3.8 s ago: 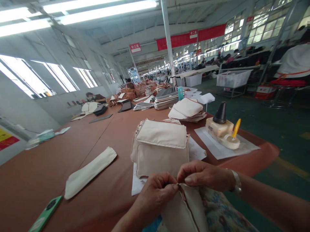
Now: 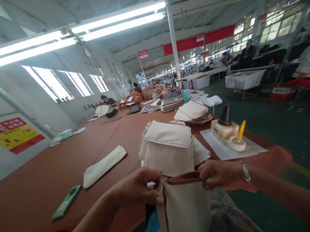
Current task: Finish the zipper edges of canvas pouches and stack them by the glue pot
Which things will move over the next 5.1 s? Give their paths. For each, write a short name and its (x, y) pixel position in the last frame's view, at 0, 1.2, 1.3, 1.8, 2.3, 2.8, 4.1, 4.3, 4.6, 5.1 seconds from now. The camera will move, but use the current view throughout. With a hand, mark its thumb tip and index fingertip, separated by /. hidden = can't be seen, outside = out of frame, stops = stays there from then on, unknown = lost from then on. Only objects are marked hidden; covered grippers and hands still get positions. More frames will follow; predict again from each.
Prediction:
cream canvas zipper pouch: (185, 205) (182, 200) (182, 198) (185, 200) (186, 201) (188, 200) (193, 206) (193, 206) (193, 210) (197, 210)
left hand: (167, 209)/(169, 200) (183, 179)/(181, 187) (182, 177)/(180, 185) (182, 178)/(180, 186) (184, 179)/(183, 188) (184, 176)/(182, 186) (183, 183)/(183, 189) (186, 183)/(187, 188) (192, 183)/(187, 192) (191, 185)/(185, 195)
right hand: (207, 189)/(211, 188) (186, 181)/(187, 184) (184, 176)/(186, 181) (186, 179)/(187, 181) (189, 180)/(190, 184) (187, 170)/(188, 176) (193, 180)/(187, 181) (195, 183)/(188, 184) (197, 189)/(191, 187) (191, 188)/(197, 194)

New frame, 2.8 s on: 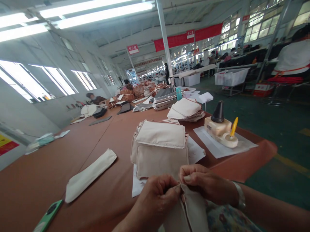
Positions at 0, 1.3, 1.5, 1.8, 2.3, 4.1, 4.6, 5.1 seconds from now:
cream canvas zipper pouch: (186, 213) (191, 219) (191, 221) (193, 227) (196, 227) (185, 106) stops
cream canvas zipper pouch: (161, 134) (161, 134) (161, 134) (161, 134) (161, 134) hidden (188, 121) (197, 202)
left hand: (181, 188)/(179, 200) (180, 194)/(180, 202) (184, 197)/(185, 202) (191, 199)/(185, 208) (191, 203)/(183, 214) (170, 170)/(169, 167) (152, 163)/(153, 163) unknown
right hand: (185, 181)/(186, 187) (191, 191)/(185, 194) (194, 196)/(186, 199) (197, 205)/(191, 203) (191, 206)/(198, 210) unknown

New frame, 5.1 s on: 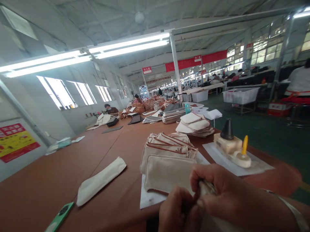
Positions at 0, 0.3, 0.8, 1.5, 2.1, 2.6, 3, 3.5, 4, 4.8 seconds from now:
cream canvas zipper pouch: (208, 209) (206, 221) outside outside (196, 230) (198, 231) (199, 231) (197, 212) (196, 204) (197, 205)
right hand: (203, 206)/(196, 197) (189, 181)/(174, 175) (190, 225)/(184, 211) (187, 202)/(185, 207) (187, 203)/(187, 200) (189, 200)/(190, 200) (193, 200)/(191, 204) (195, 175)/(194, 185) (194, 178)/(199, 187) (192, 180)/(196, 186)

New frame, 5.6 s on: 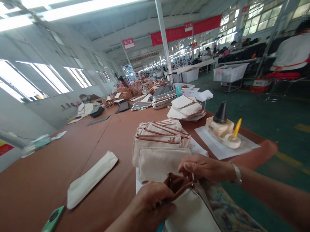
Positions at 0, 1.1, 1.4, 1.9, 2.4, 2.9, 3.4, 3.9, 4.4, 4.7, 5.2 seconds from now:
cream canvas zipper pouch: (193, 209) (184, 229) (190, 220) (191, 212) (193, 212) (195, 213) (194, 215) (198, 220) (201, 218) stops
left hand: (178, 208)/(174, 212) (174, 222)/(171, 212) (186, 210)/(183, 206) (188, 194)/(185, 202) (186, 191)/(186, 198) (186, 189)/(186, 199) (185, 195)/(182, 199) (189, 192)/(187, 201) (194, 199)/(187, 205) (193, 201)/(189, 207) (183, 209)/(184, 202)
right hand: (185, 175)/(185, 184) (187, 206)/(187, 196) (186, 200)/(186, 195) (184, 187)/(189, 193) (184, 185)/(189, 192) (188, 197)/(188, 192) (188, 193)/(185, 192) (197, 201)/(192, 205) (194, 192)/(200, 203) (203, 201)/(200, 203) (195, 195)/(200, 200)

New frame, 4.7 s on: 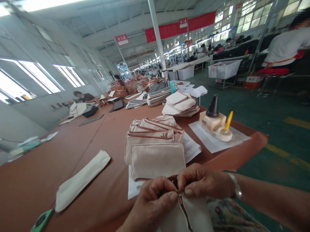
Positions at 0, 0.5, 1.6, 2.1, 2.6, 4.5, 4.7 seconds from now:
cream canvas zipper pouch: (186, 213) (188, 211) (190, 212) (189, 217) (188, 221) (177, 98) (177, 98)
cream canvas zipper pouch: (157, 160) (157, 160) (157, 160) (157, 160) (157, 160) (145, 169) (185, 190)
left hand: (178, 195)/(174, 202) (168, 204)/(170, 197) (167, 197)/(172, 193) (167, 197)/(171, 193) (176, 197)/(170, 215) (161, 164)/(163, 165) unknown
right hand: (187, 194)/(186, 197) (180, 189)/(186, 193) (179, 189)/(180, 196) (183, 195)/(184, 199) (182, 200)/(183, 203) (188, 165)/(183, 185) (180, 176)/(170, 169)

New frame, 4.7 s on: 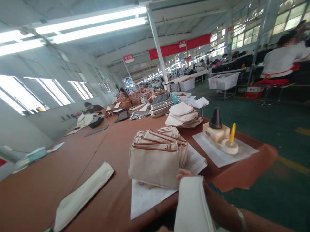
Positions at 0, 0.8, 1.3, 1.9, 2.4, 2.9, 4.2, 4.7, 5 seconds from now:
cream canvas zipper pouch: (193, 208) outside outside outside outside outside outside outside outside
right hand: (187, 190)/(176, 183) (175, 229)/(173, 229) (181, 230)/(182, 217) (181, 216)/(191, 228) (178, 220)/(185, 216) (186, 212)/(187, 213) (191, 216)/(187, 221) outside (195, 214)/(201, 229)

